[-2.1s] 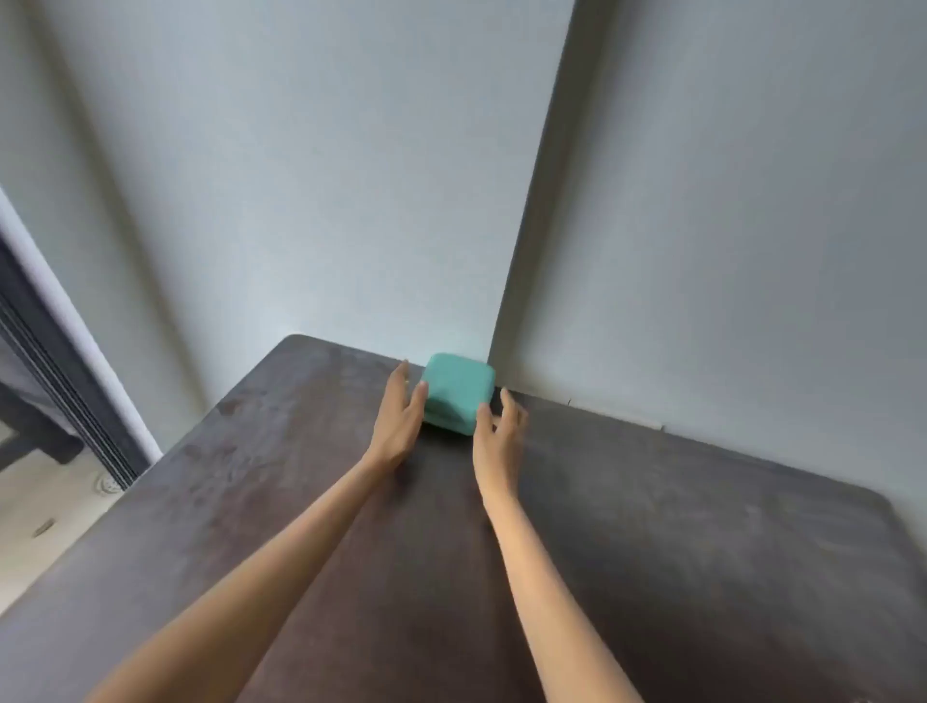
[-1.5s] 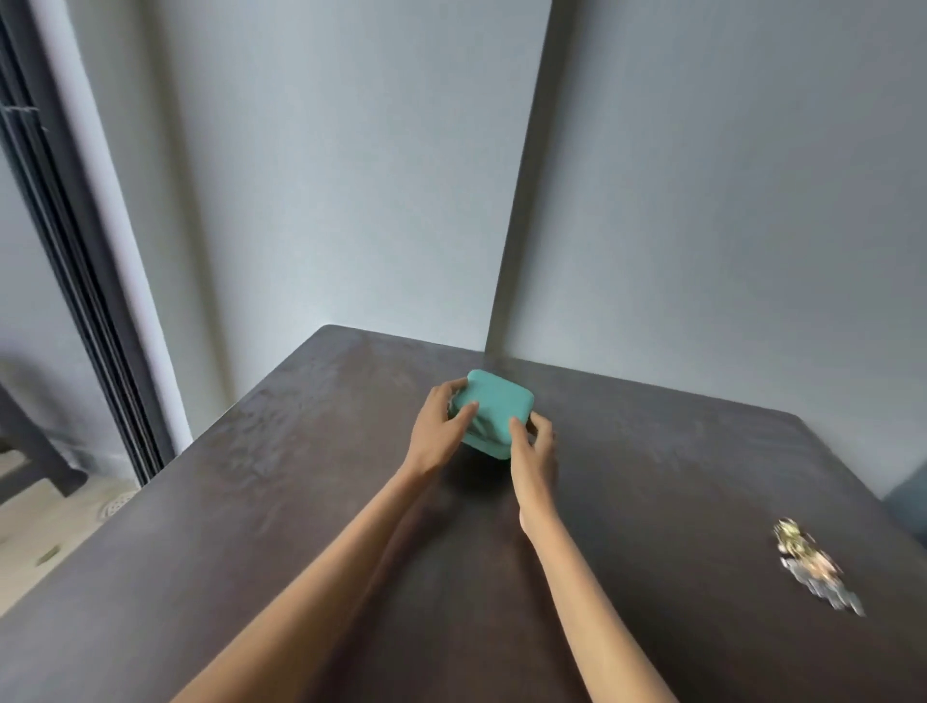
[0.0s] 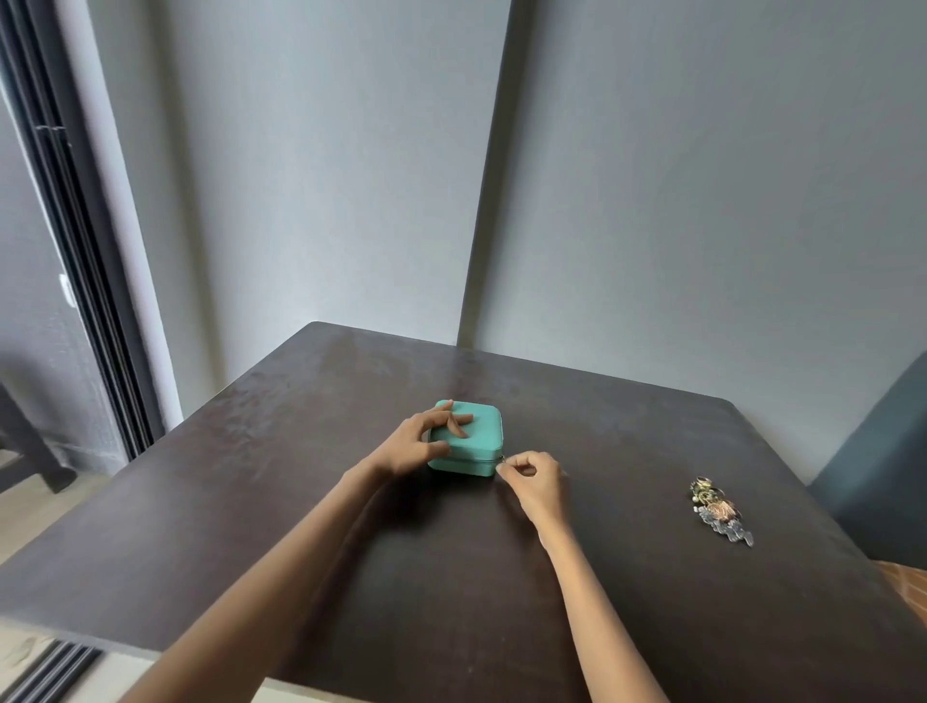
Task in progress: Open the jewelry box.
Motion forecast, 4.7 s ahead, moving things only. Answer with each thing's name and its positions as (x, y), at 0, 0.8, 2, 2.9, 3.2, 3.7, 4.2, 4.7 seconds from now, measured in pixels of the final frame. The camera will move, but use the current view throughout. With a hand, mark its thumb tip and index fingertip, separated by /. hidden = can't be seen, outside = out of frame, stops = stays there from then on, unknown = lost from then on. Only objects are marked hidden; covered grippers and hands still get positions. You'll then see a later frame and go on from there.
teal jewelry box: (466, 438) (465, 437) (440, 433) (429, 434) (419, 441) (374, 459) (375, 445) (370, 451)
left hand: (443, 453)/(465, 445) (420, 424)/(432, 404) (396, 403)/(397, 406) (396, 398)/(404, 394) (385, 436)/(401, 404) (356, 458)/(371, 411) (371, 357)/(369, 399) (349, 409)/(346, 410)
right hand: (499, 467)/(502, 468) (427, 460)/(440, 460) (470, 417)/(478, 402) (467, 403)/(475, 407) (457, 423)/(453, 429) (382, 498)/(427, 417) (369, 500)/(410, 415) (368, 504)/(403, 427)

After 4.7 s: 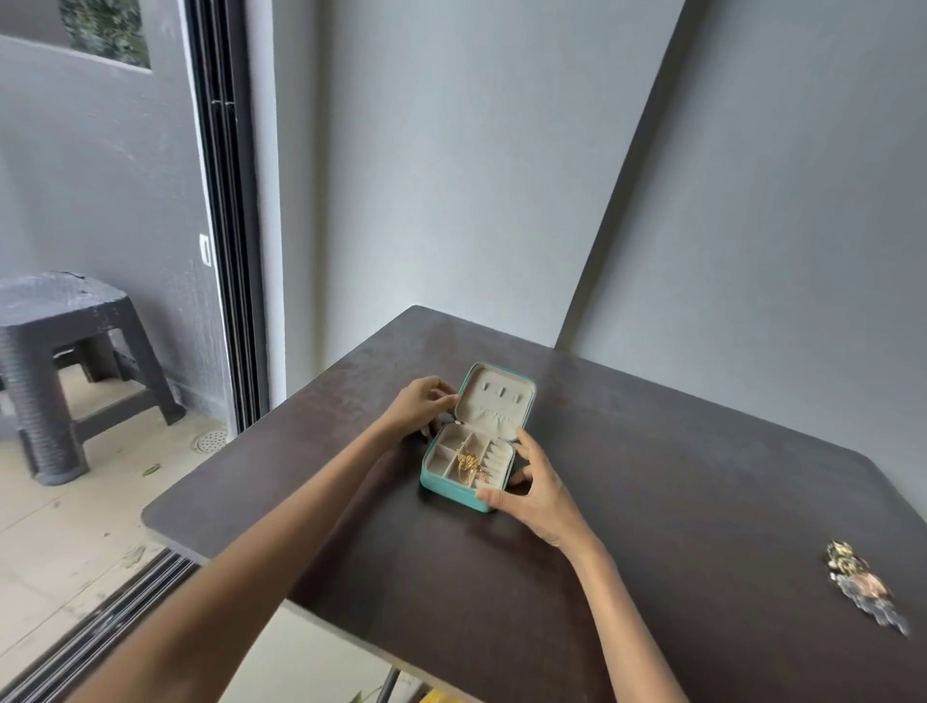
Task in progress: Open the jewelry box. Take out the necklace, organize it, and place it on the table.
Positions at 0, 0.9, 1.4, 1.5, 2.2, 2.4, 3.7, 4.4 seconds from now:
thick gold chain necklace: (468, 464) (468, 463) (469, 454) (470, 454) (609, 444) (637, 443) (659, 538) (674, 535)
left hand: (457, 399)/(452, 399) (471, 447)/(467, 431) (472, 432)/(474, 420) (480, 420)/(480, 416) (601, 350)/(592, 364) (642, 373)/(643, 389) (646, 468)/(659, 469) (646, 504)/(655, 501)
right hand: (475, 499)/(512, 427) (477, 445)/(474, 446) (476, 418)/(476, 425) (487, 409)/(484, 417) (660, 366)/(660, 392) (722, 380)/(718, 408) (683, 475)/(678, 477) (650, 538)/(659, 549)

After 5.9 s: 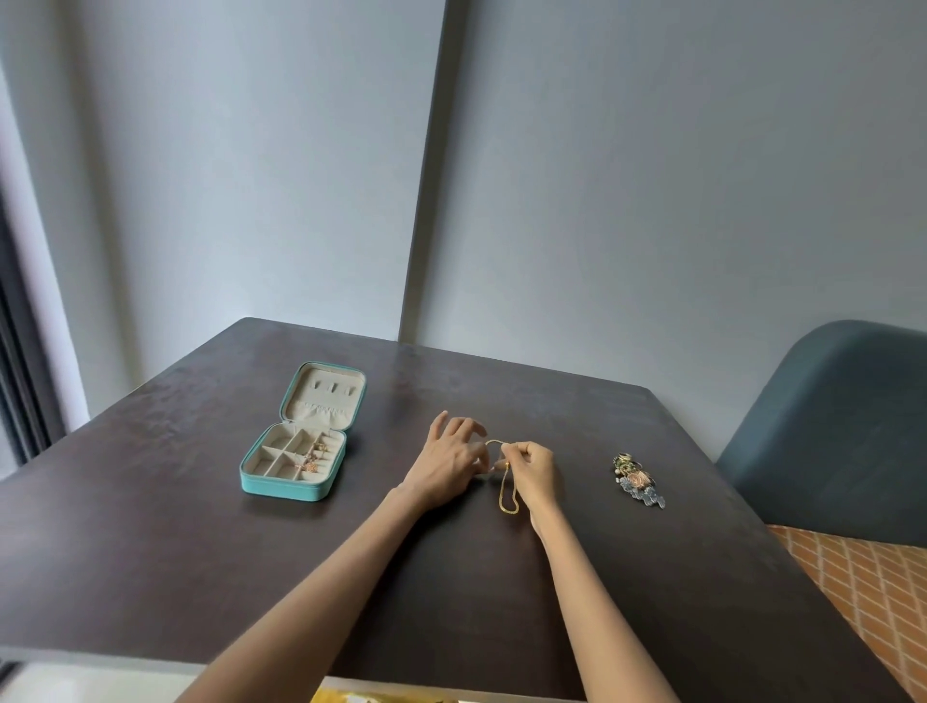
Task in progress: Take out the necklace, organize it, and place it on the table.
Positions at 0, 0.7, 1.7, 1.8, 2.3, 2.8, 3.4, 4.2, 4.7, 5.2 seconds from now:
thick gold chain necklace: (504, 477) (504, 479) (520, 474) (521, 475) (520, 477) (530, 473) (529, 475) (516, 499) stops
thin necklace with ring pendant: hidden hidden hidden hidden hidden hidden hidden hidden (311, 457) (324, 418)
left hand: (482, 459)/(481, 456) (466, 449)/(480, 437) (496, 417)/(513, 425) (497, 418)/(516, 424) (498, 426)/(518, 428) (497, 421)/(517, 422) (497, 422)/(517, 416) (294, 424)/(293, 421) (306, 444)/(310, 439) (337, 393)/(337, 394)
right hand: (503, 448)/(499, 460) (539, 490)/(520, 491) (547, 510)/(511, 510) (547, 511)/(510, 508) (548, 514)/(509, 510) (556, 514)/(530, 524) (560, 503)/(530, 507) (310, 446)/(311, 430) (317, 451)/(326, 443) (336, 375)/(332, 387)

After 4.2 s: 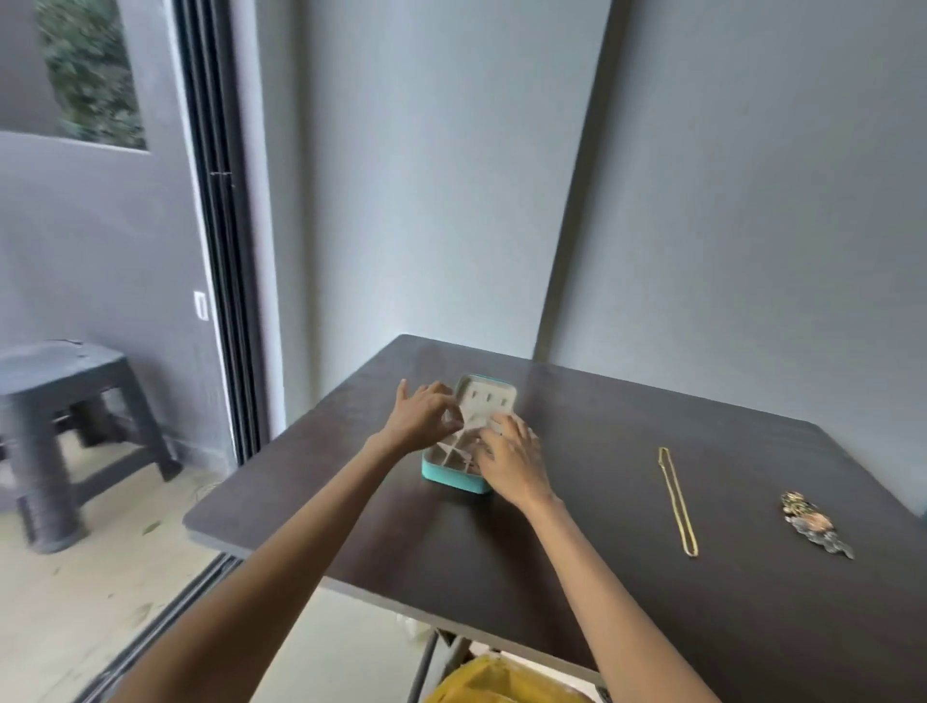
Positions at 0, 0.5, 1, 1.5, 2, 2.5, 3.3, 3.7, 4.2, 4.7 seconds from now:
thin necklace with ring pendant: hidden (473, 454) (492, 419) (560, 382) (560, 420) (556, 412) (580, 404) (587, 412) (599, 449) (624, 446)
left hand: (461, 423)/(458, 421) (470, 442)/(471, 438) (506, 398)/(502, 399) (562, 322)/(567, 335) (612, 345)/(620, 354) (601, 364)/(594, 376) (521, 338)/(519, 325) (591, 343)/(592, 324) (654, 362)/(658, 345) (664, 341)/(666, 332)
right hand: (474, 443)/(473, 430) (479, 449)/(484, 443) (504, 382)/(499, 393) (586, 326)/(579, 331) (619, 343)/(597, 352) (673, 352)/(676, 367) (660, 421)/(671, 441) (602, 459)/(605, 478) (646, 399)/(636, 406) (667, 341)/(657, 356)

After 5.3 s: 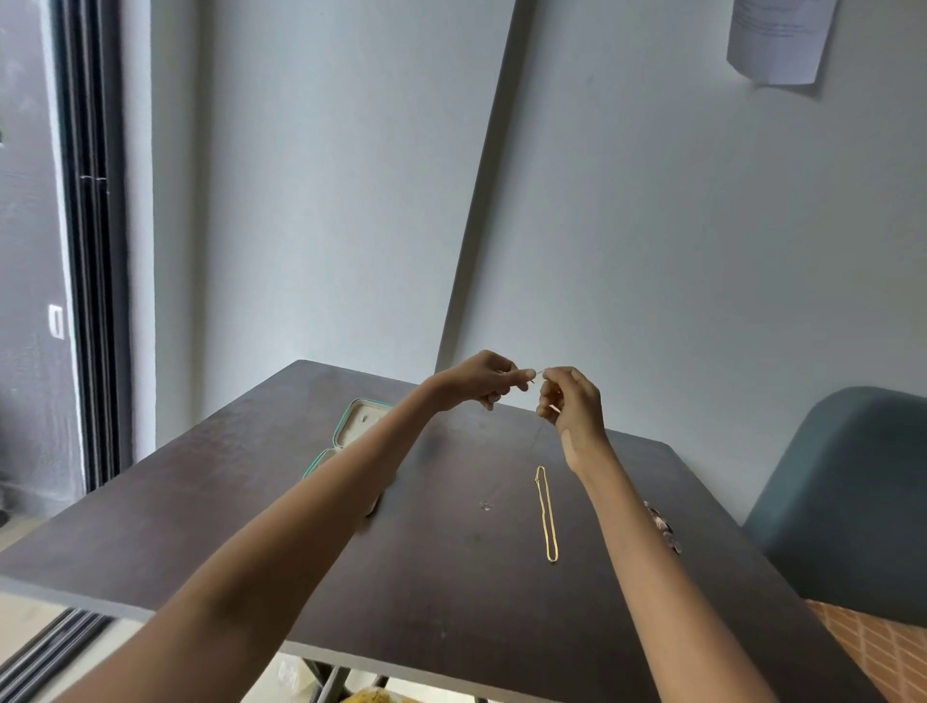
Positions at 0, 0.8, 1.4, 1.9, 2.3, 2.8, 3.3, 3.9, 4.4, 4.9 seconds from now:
thin necklace with ring pendant: (514, 457) (481, 515) (471, 510) (476, 504) (472, 504) (483, 505) (491, 502) (507, 507) stops
left hand: (534, 372)/(524, 394) (508, 420)/(502, 438) (489, 456)/(481, 456) (474, 456)/(493, 454) (473, 463)/(492, 462) (471, 462)/(490, 460) (484, 454)/(501, 458) stops
right hand: (545, 377)/(545, 382) (529, 439)/(529, 445) (508, 455)/(516, 474) (530, 456)/(512, 453) (507, 521)/(473, 518) (503, 529)/(479, 543) (516, 533)/(485, 540) (529, 538)/(503, 548) (537, 539)/(504, 543) (537, 538)/(501, 543)

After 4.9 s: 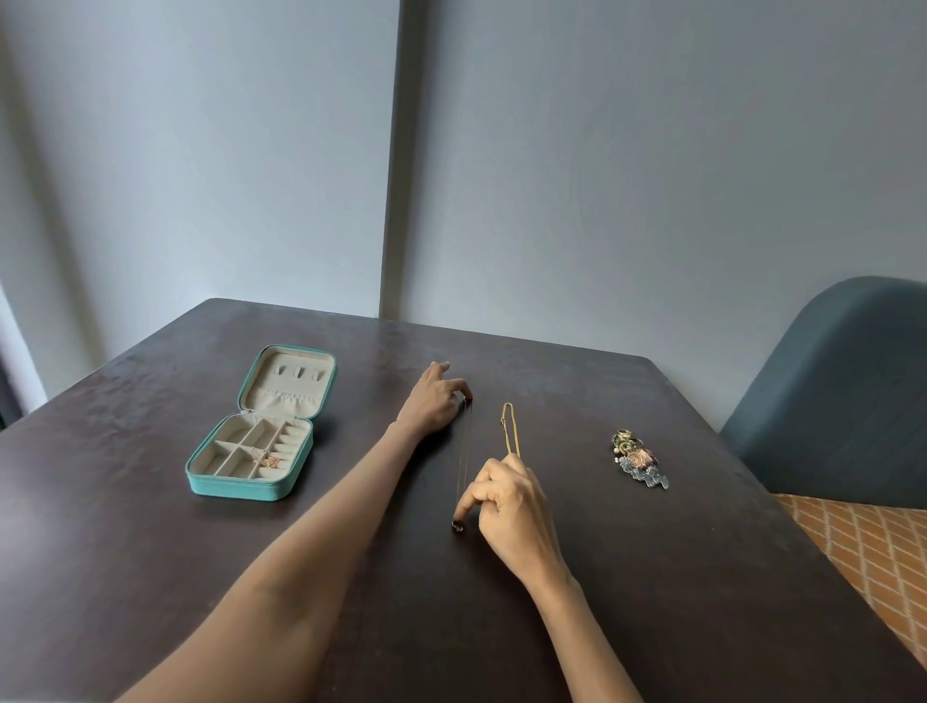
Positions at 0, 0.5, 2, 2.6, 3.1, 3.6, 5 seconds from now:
fine chain necklace with small charm: hidden hidden (275, 446) (275, 449) (278, 440) (307, 404) (409, 387)
left hand: (445, 393)/(469, 394) (446, 393)/(469, 395) (260, 424)/(273, 426) (262, 432)/(278, 431) (257, 423)/(279, 424) (305, 369)/(314, 374) (387, 371)/(394, 382)
right hand: (500, 498)/(457, 508) (498, 499)/(458, 509) (282, 435)/(285, 435) (277, 443)/(290, 447) (277, 429)/(284, 441) (328, 347)/(317, 356) (443, 389)/(431, 392)

